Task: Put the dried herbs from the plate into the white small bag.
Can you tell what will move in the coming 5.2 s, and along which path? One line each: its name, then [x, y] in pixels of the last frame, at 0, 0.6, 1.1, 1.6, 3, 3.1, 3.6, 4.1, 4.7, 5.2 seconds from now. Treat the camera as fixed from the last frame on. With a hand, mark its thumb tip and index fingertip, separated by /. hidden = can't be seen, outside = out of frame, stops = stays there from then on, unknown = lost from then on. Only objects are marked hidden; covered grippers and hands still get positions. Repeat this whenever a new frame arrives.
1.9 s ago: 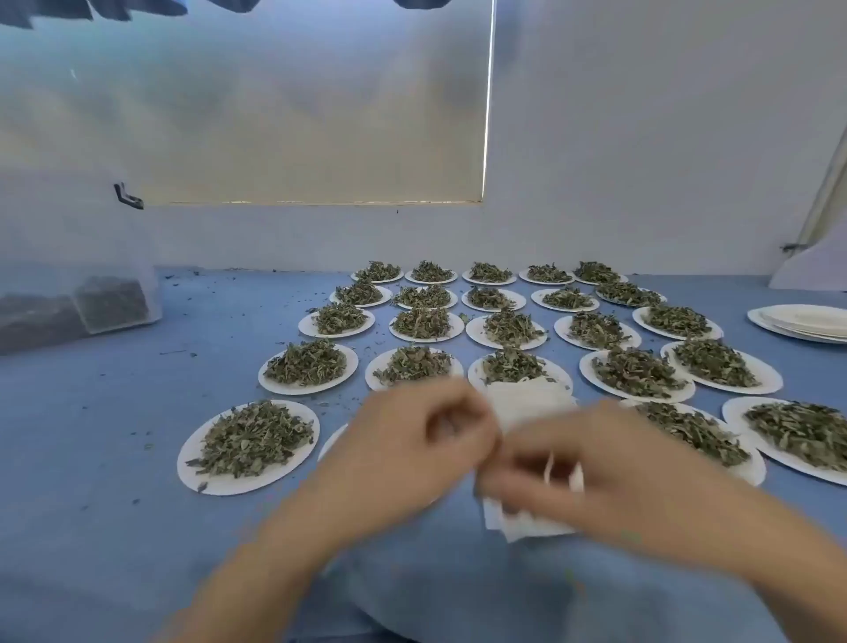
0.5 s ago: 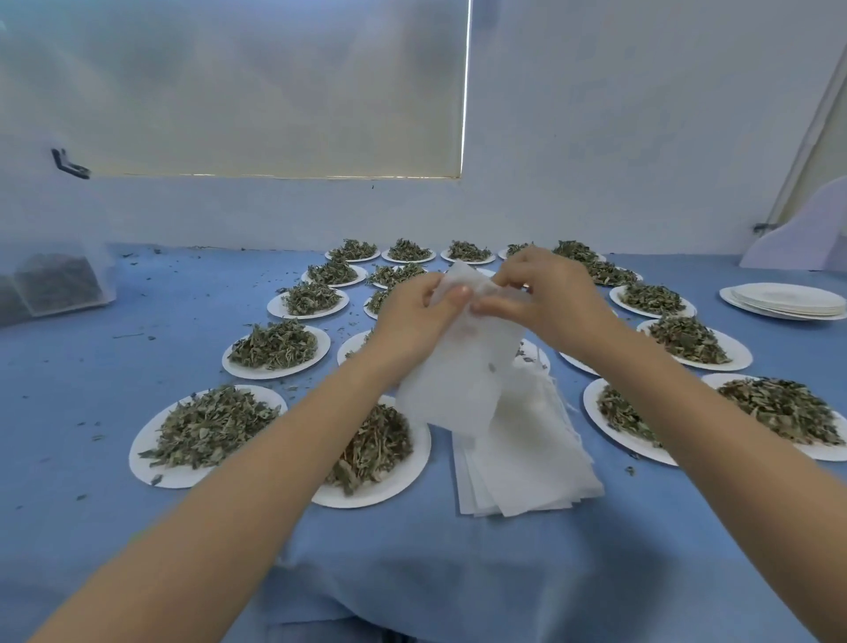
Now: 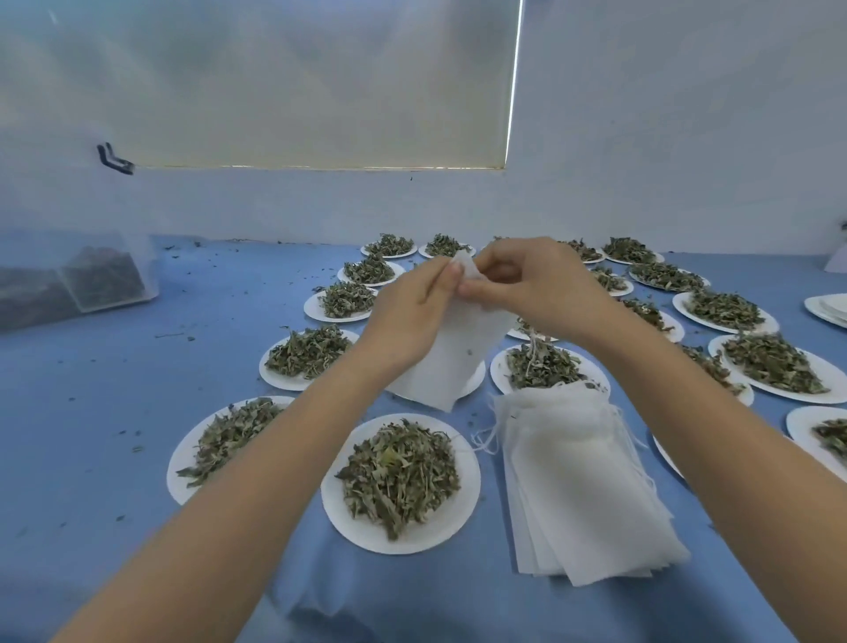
small white drawstring bag: [453, 338] [428, 288] [427, 294] [391, 323] [344, 422] [343, 415] [359, 410] [324, 420] [325, 440] [342, 423]
left hand: [457, 260]/[462, 290] [436, 279]/[439, 229] [399, 329]/[423, 259] [367, 341]/[382, 289] [356, 443]/[341, 377] [364, 437]/[338, 367] [372, 418]/[351, 374] [332, 449]/[317, 389] [326, 467]/[318, 411] [355, 443]/[337, 378]
right hand: [455, 280]/[462, 283] [438, 290]/[408, 293] [449, 245]/[400, 256] [386, 271]/[360, 299] [381, 393]/[373, 388] [372, 385]/[366, 380] [359, 410]/[335, 397] [380, 437]/[373, 414] [388, 444]/[378, 438] [372, 414]/[359, 404]

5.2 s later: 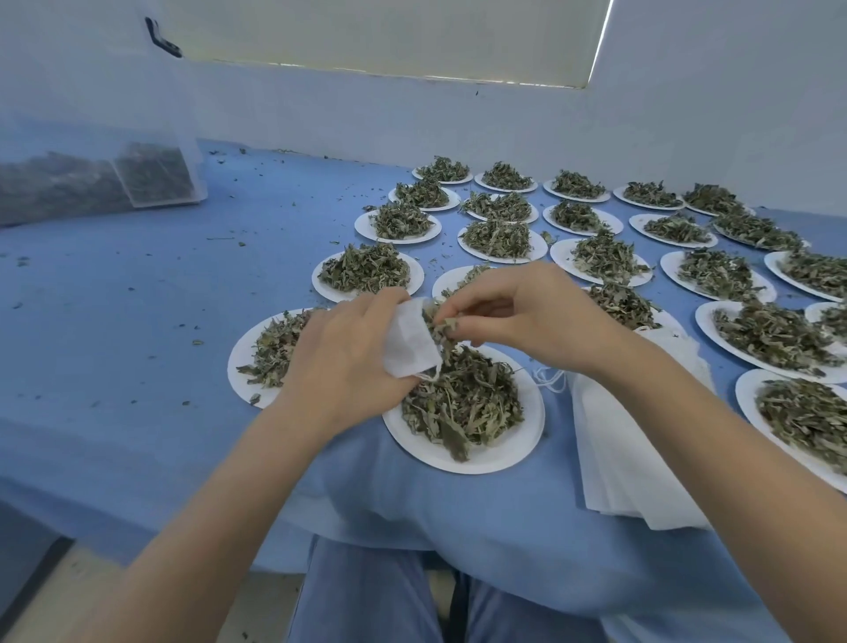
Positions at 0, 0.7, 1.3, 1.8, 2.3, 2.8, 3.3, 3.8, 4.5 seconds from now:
small white drawstring bag: [406, 339] [427, 352] [396, 345] [406, 356] [421, 355] [424, 356] [432, 354] [435, 346] [437, 344]
left hand: [419, 361]/[406, 291] [434, 368]/[429, 314] [389, 366]/[398, 302] [397, 374]/[407, 314] [416, 367]/[424, 308] [420, 367]/[419, 313] [445, 362]/[431, 321] [454, 357]/[434, 306] [462, 354]/[442, 310]
right hand: [447, 330]/[435, 318] [446, 346]/[436, 355] [448, 376]/[446, 350] [466, 409]/[478, 405] [462, 333]/[446, 331] [465, 335]/[446, 341] [449, 349]/[433, 351] [443, 355]/[420, 321] [456, 340]/[431, 341]

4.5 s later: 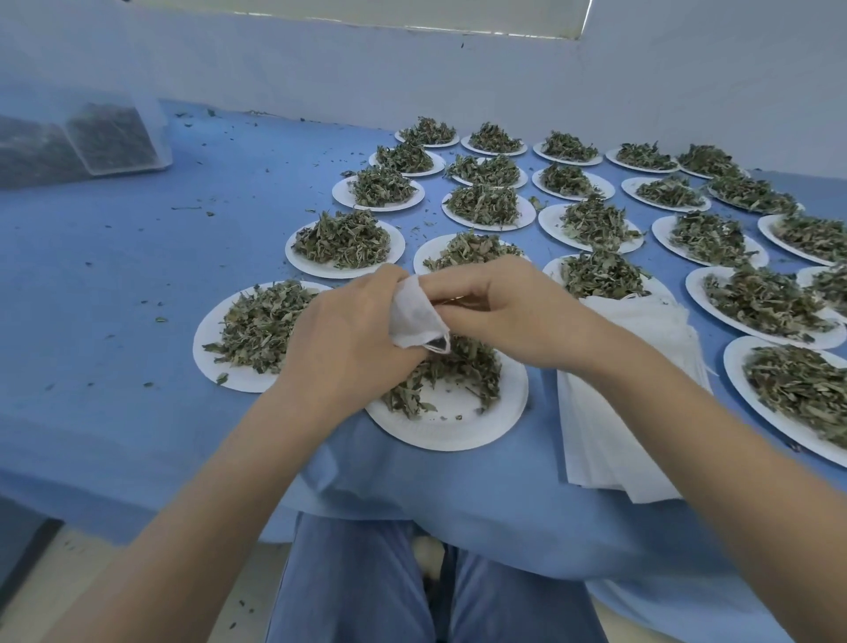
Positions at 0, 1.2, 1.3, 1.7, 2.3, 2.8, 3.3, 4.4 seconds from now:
small white drawstring bag: [413, 317] [402, 323] [406, 331] [363, 302] [371, 316] [394, 312] [415, 305] [389, 306]
left hand: [440, 327]/[418, 280] [406, 330]/[401, 289] [415, 332]/[415, 284] [379, 322]/[358, 251] [365, 329]/[368, 281] [397, 328]/[388, 270] [426, 317]/[421, 272] [389, 330]/[394, 269]
right hand: [433, 312]/[406, 314] [410, 320]/[395, 320] [413, 326]/[398, 339] [399, 365]/[388, 337] [425, 312]/[413, 290] [420, 310]/[398, 298] [414, 306]/[393, 284] [435, 327]/[434, 303]

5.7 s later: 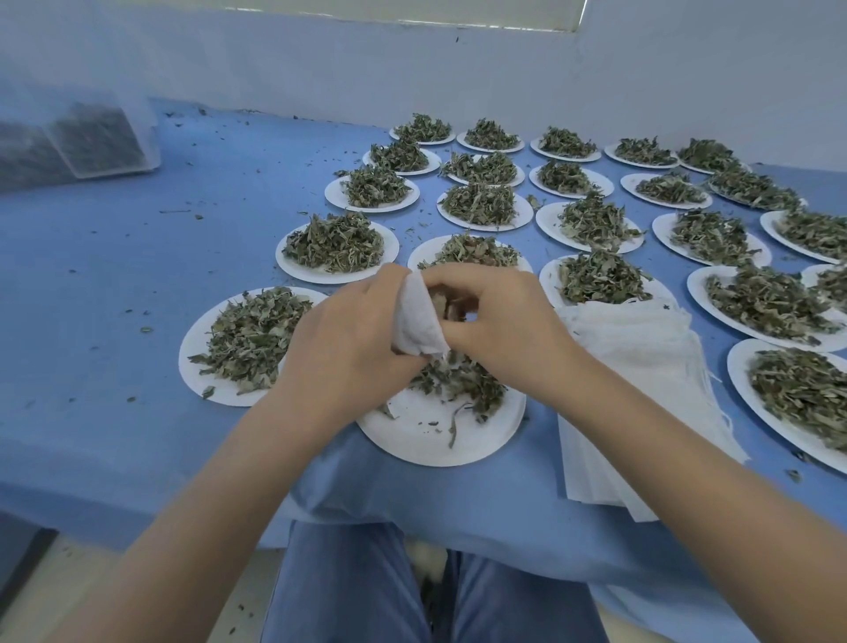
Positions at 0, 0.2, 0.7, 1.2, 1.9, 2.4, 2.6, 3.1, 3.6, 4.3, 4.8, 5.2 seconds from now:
small white drawstring bag: [414, 318] [403, 314] [412, 327] [399, 320] [424, 353] [385, 327] [383, 330] [378, 333] [383, 348] [394, 348] [384, 335] [404, 331]
pile of dried herbs: [459, 379] [459, 379] [459, 379] [459, 379] [459, 379] [459, 379] [459, 379] [441, 371] [439, 378] [436, 378] [429, 382] [429, 382]
left hand: [432, 343]/[410, 291] [426, 332]/[398, 287] [423, 346]/[414, 295] [416, 343]/[412, 292] [450, 362]/[452, 293] [370, 355]/[375, 300] [362, 358]/[370, 304] [363, 363]/[368, 309] [370, 376]/[375, 322] [391, 378]/[381, 326] [409, 368]/[385, 335] [428, 369]/[411, 288]
right hand: [415, 322]/[393, 289] [444, 330]/[385, 282] [422, 321]/[407, 305] [416, 322]/[396, 303] [416, 344]/[409, 362] [448, 314]/[433, 297] [448, 380]/[458, 339] [442, 397]/[447, 361] [444, 414]/[431, 385] [417, 330]/[397, 326] [406, 325]/[376, 334] [416, 341]/[396, 350]

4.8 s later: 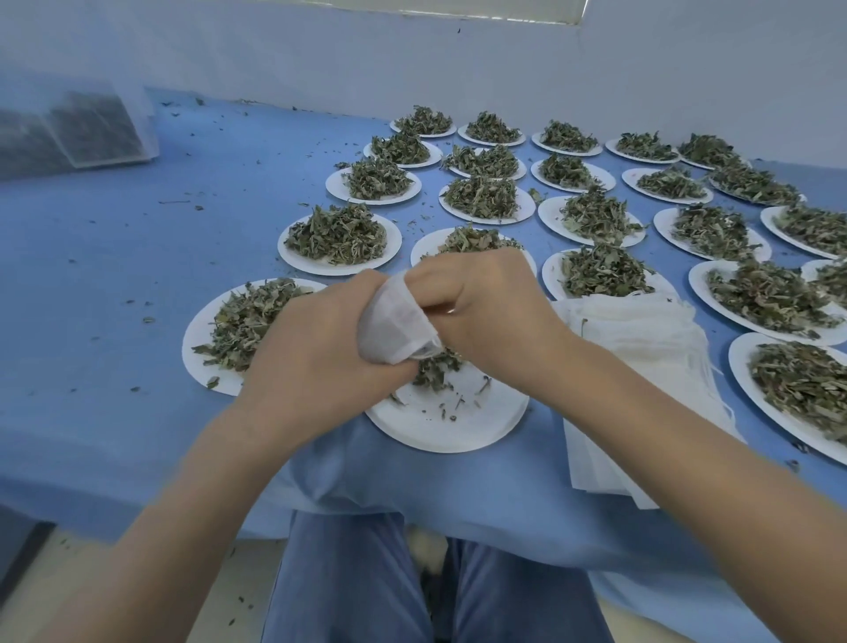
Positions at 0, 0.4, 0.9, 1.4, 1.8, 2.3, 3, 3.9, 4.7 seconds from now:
small white drawstring bag: [392, 325] [412, 321] [364, 321] [368, 318] [378, 335] [390, 322] [400, 325] [329, 316] [359, 323]
pile of dried herbs: [437, 369] [437, 369] [437, 369] [433, 363] [458, 331] hidden hidden hidden hidden
left hand: [417, 358]/[393, 325] [436, 359]/[419, 278] [360, 358]/[354, 301] [362, 353]/[353, 300] [372, 372]/[364, 313] [413, 363]/[419, 312] [439, 359]/[412, 314] [333, 358]/[330, 297] [357, 360]/[355, 308]
right hand: [414, 316]/[384, 324] [423, 332]/[403, 340] [403, 355]/[423, 329] [419, 371]/[406, 344] [443, 324]/[431, 316] [413, 317]/[369, 289] [416, 317]/[382, 329] [422, 300]/[400, 302] [409, 397]/[408, 381]

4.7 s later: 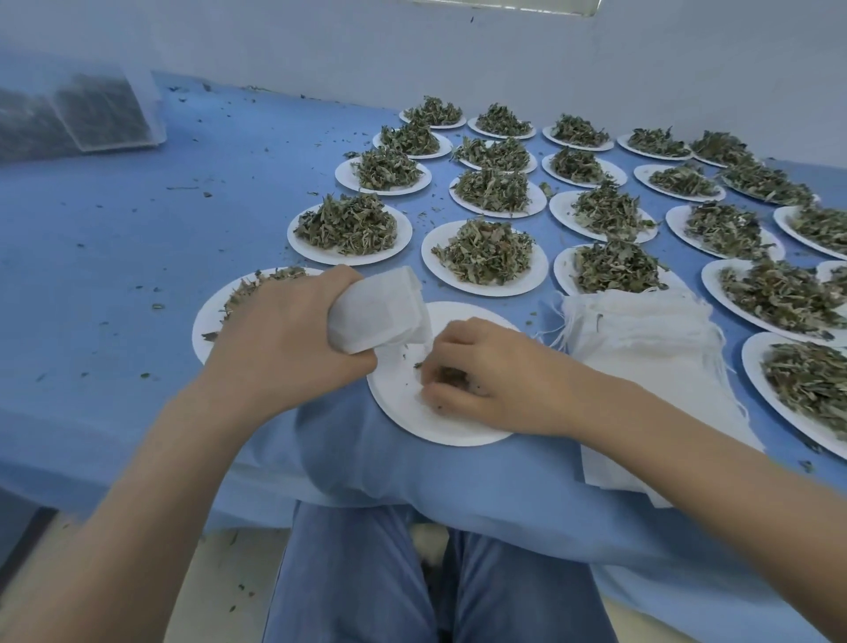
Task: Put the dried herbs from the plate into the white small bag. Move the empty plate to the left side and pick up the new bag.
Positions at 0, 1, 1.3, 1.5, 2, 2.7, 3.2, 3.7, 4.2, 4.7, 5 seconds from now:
small white drawstring bag: [373, 313] [386, 322] [386, 298] [392, 292] [399, 316] [275, 91] [225, 81] [220, 102] [215, 119] stops
white paper plate: [450, 374] [450, 374] [450, 374] [450, 374] [450, 376] [358, 149] [299, 98] [305, 126] stops
left hand: [370, 350]/[368, 298] [385, 364]/[370, 328] [401, 345]/[385, 286] [403, 334]/[387, 274] [395, 349]/[373, 301] [300, 115]/[265, 108] [228, 107]/[188, 70] [225, 125]/[206, 102] [264, 103]/[266, 86] [324, 110]/[325, 91] [467, 211]/[479, 205]
right hand: [421, 389]/[419, 374] [415, 317]/[388, 303] [418, 309]/[381, 272] [462, 273]/[431, 246] [415, 449]/[478, 297] [333, 196]/[389, 131] [272, 121]/[325, 112] [277, 138]/[322, 117] [279, 109]/[312, 104] [330, 103]/[347, 85] [485, 218]/[471, 206]

